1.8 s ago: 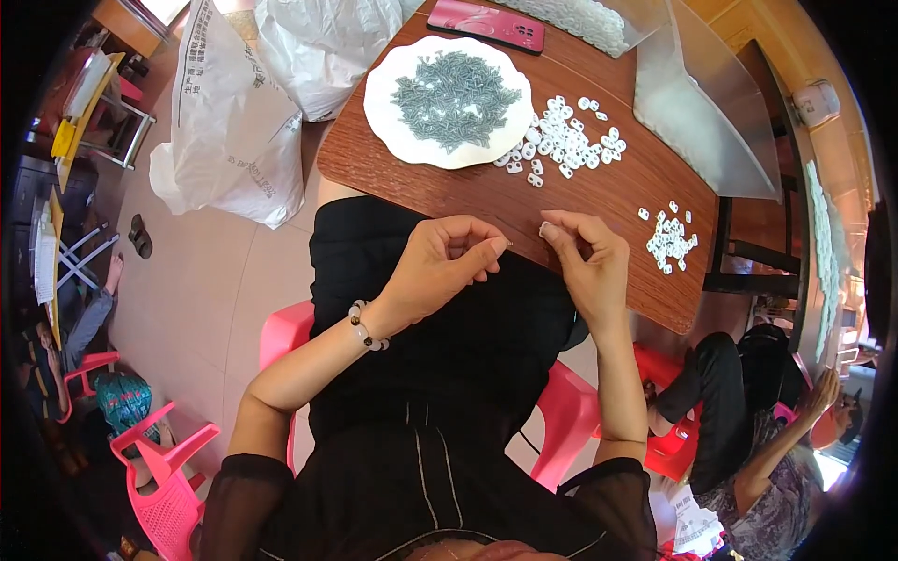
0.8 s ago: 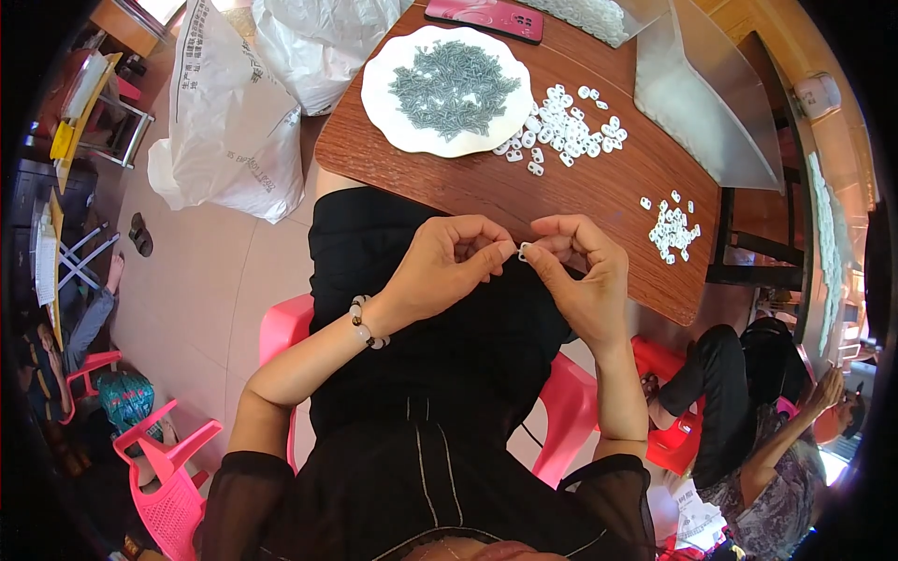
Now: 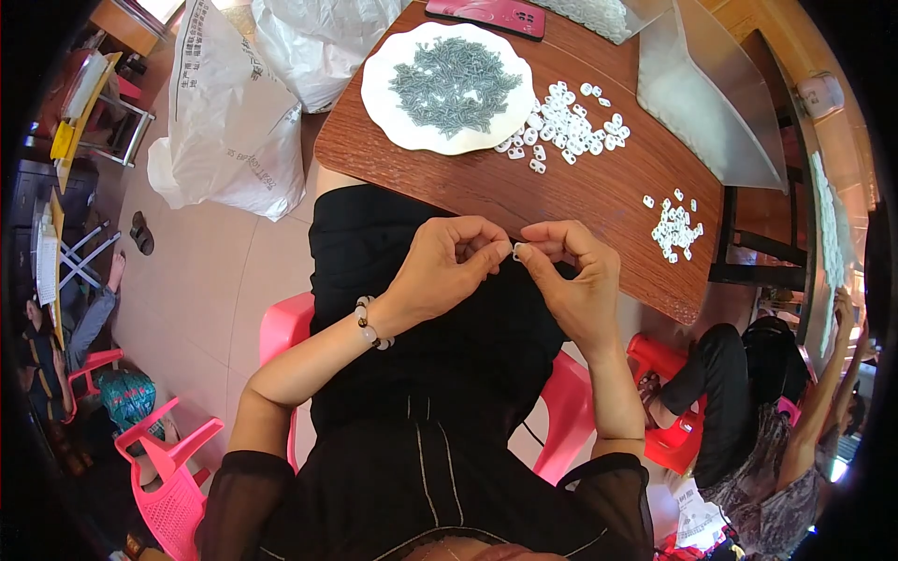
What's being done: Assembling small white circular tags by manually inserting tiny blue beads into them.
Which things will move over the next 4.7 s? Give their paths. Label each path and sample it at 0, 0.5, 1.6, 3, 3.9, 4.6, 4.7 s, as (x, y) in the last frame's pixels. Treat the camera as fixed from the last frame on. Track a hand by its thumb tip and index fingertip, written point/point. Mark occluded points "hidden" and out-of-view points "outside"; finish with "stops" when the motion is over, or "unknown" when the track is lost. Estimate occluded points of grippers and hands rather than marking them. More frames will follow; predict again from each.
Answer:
small white two-hole plastic insert: (518, 252) (530, 245) (528, 252) (521, 253) (531, 267) stops
white oval plastic tag shell: hidden (498, 242) (507, 241) (516, 250) (525, 260) stops
left hand: (508, 250)/(506, 253) (503, 235)/(512, 236) (497, 230)/(510, 232) (510, 242)/(517, 242) (515, 250)/(523, 251) (513, 246)/(522, 259) (514, 246)/(522, 261)
right hand: (527, 252)/(530, 236) (538, 246)/(544, 229) (536, 252)/(544, 237) (527, 257)/(531, 241) (524, 280)/(517, 232) stops

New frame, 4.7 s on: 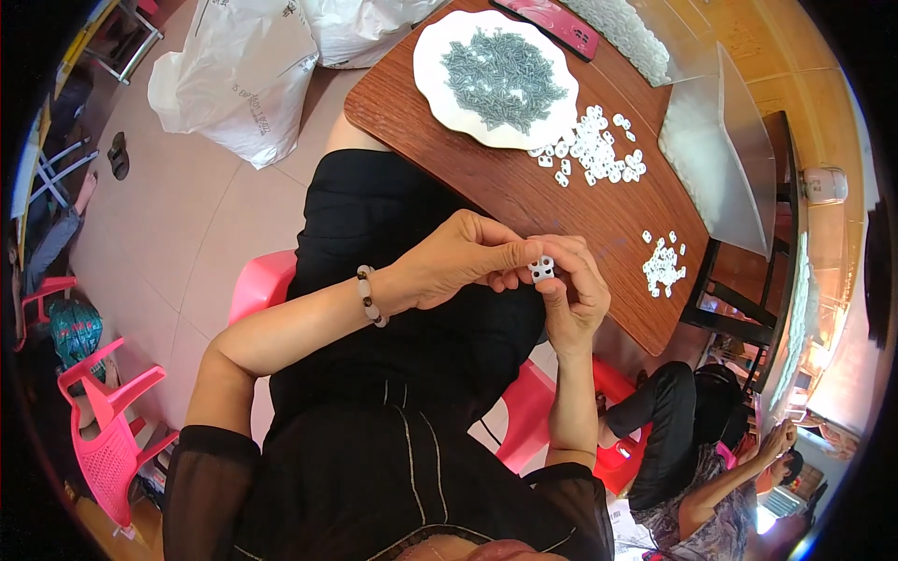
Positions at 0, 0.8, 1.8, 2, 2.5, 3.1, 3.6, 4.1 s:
left hand: (533, 250)/(533, 266) (536, 254)/(533, 274) (536, 271)/(540, 284) (530, 268)/(538, 281) (527, 249)/(534, 268) (524, 251)/(527, 279) unknown
right hand: (537, 282)/(538, 244) (534, 279)/(535, 234) (533, 282)/(528, 253) (538, 279)/(530, 249) (541, 270)/(529, 225) (532, 270)/(524, 233) stops

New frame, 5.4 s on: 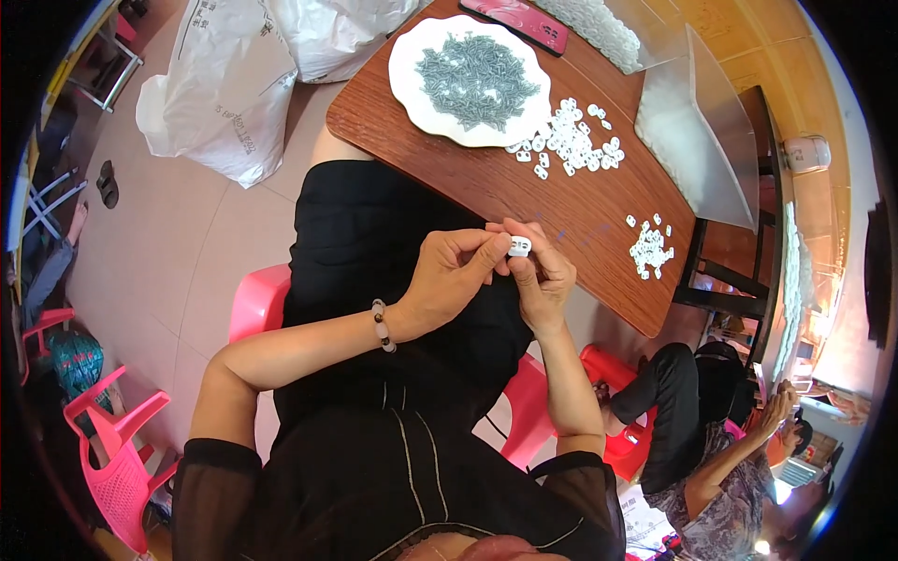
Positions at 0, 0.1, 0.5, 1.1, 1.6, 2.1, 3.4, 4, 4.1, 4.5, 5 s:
small white two-hole plastic insert: (519, 247) (531, 247) (761, 152) hidden hidden hidden hidden hidden hidden hidden hidden
white oval plastic tag shell: (519, 245) (531, 246) (761, 152) hidden hidden hidden hidden hidden hidden hidden hidden
small white two-hole plastic insert: hidden hidden hidden hidden hidden (584, 173) (518, 261) (510, 235) (513, 235) (518, 237) (536, 234)
left hand: (507, 242)/(514, 255) (509, 242)/(517, 256) (506, 250)/(515, 268) (503, 252)/(508, 274) (503, 249)/(508, 272) (505, 254)/(508, 277) (505, 244)/(511, 258) (507, 235)/(507, 238) (510, 235)/(509, 238) (511, 242)/(508, 248) (451, 113)/(452, 98)
right hand: (511, 259)/(508, 221) (524, 255)/(522, 221) (750, 151)/(756, 145) (647, 177)/(649, 181) (599, 175)/(602, 164) (589, 183)/(593, 171) (525, 263)/(529, 250) (505, 252)/(512, 239) (508, 248)/(511, 236) (519, 251)/(520, 241) (541, 238)/(539, 241)

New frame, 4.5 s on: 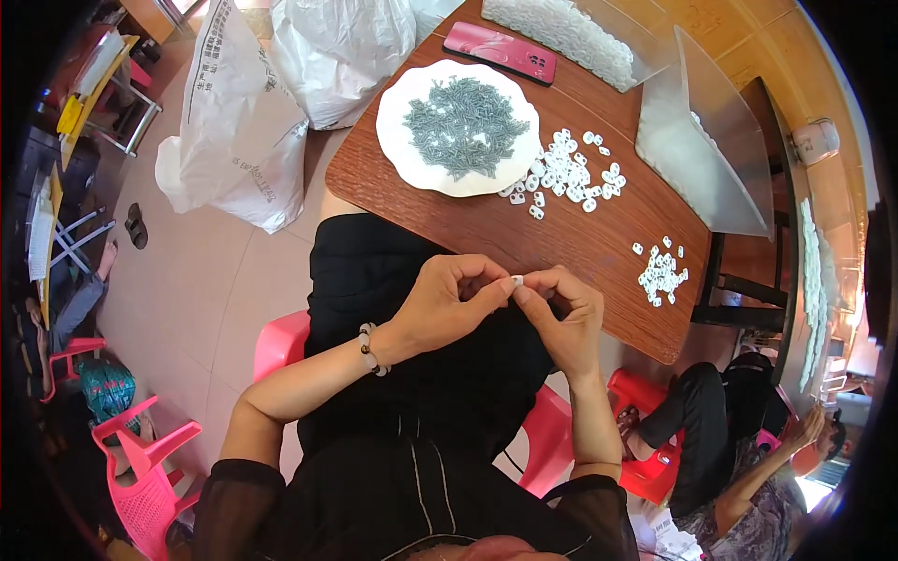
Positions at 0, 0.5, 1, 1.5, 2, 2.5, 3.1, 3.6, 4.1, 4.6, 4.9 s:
small white two-hole plastic insert: (516, 280) (535, 276) (526, 279) (534, 279) (540, 275) (558, 271) (551, 272) (544, 271) stops
left hand: (509, 286)/(507, 292) (444, 163)/(445, 148) (452, 155)/(446, 147) (464, 139)/(459, 140) (479, 155)/(488, 158) (524, 252)/(533, 258) (526, 264)/(533, 267) (528, 270)/(533, 271) stops
right hand: (519, 294)/(520, 284) (540, 279)/(539, 282) (530, 285)/(530, 287) (537, 283)/(536, 284) (543, 278)/(542, 282) (563, 277)/(558, 276) (556, 277)/(553, 279) (549, 276)/(546, 281) (546, 278)/(543, 283) stops

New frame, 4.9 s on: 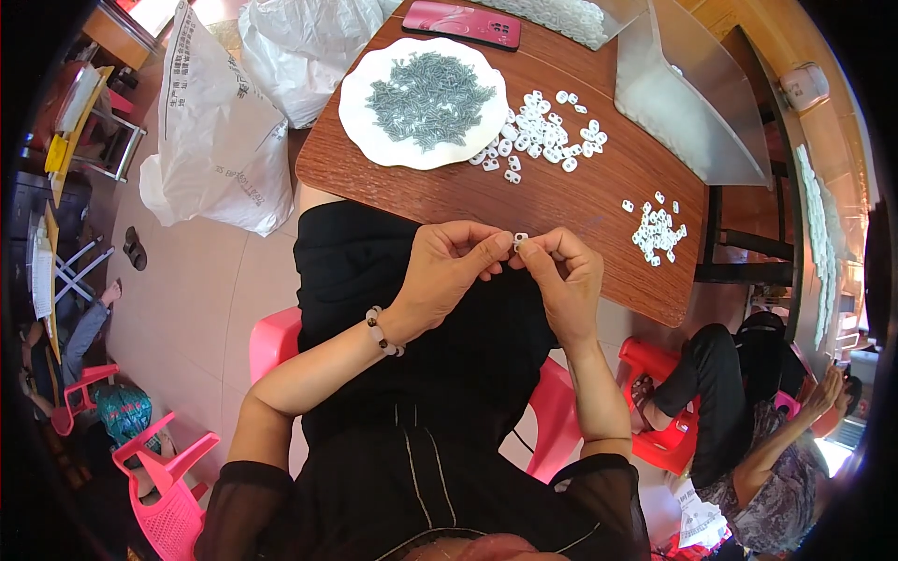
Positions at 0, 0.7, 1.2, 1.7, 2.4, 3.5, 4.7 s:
small white two-hole plastic insert: (521, 240) (522, 238) (523, 238) (518, 242) (516, 242) (583, 226) (584, 230)
tiny blue-grey pin: (512, 243) (514, 240) (510, 239) (509, 243) (508, 244) (572, 225) (574, 228)
left hand: (505, 240)/(511, 241) (505, 238)/(512, 239) (495, 237)/(504, 241) (499, 239)/(504, 241) (497, 240)/(503, 244) (520, 201)/(525, 184) (545, 205)/(547, 210)
right hand: (527, 244)/(523, 252) (529, 242)/(523, 250) (529, 244)/(524, 252) (524, 246)/(521, 254) (523, 248)/(519, 255) (588, 233)/(579, 240) (592, 236)/(582, 246)

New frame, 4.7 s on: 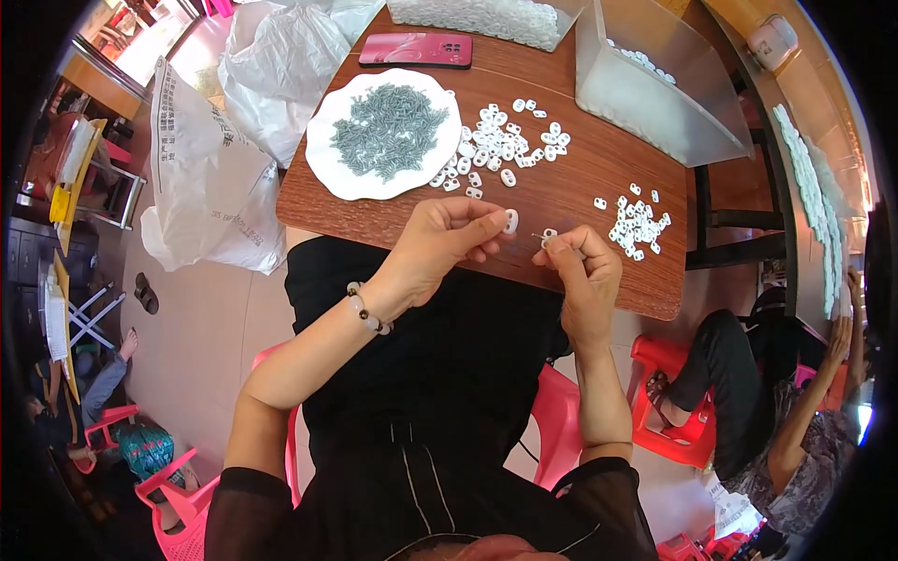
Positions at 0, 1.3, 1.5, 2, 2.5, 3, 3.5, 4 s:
small white two-hole plastic insert: (549, 236) (523, 245) (523, 245) (523, 246) (515, 248) (506, 257) (505, 275) (504, 273)
tiny blue-grey pin: (537, 236) (511, 244) (511, 245) (509, 246) hidden hidden hidden hidden
white oval plastic tag shell: (509, 220) (498, 242) (498, 241) (496, 241) (502, 247) (498, 252) (497, 269) (498, 267)
left hand: (503, 217)/(510, 222) (489, 239)/(497, 240) (487, 240)/(495, 238) (486, 239)/(494, 240) (493, 245)/(498, 243) (489, 247)/(498, 251) (491, 260)/(497, 266) (484, 262)/(493, 274)
right hand: (556, 240)/(550, 252) (529, 250)/(527, 260) (526, 249)/(525, 261) (527, 250)/(526, 259) (520, 252)/(520, 262) (508, 262)/(511, 264) (499, 287)/(494, 241) (499, 287)/(493, 249)

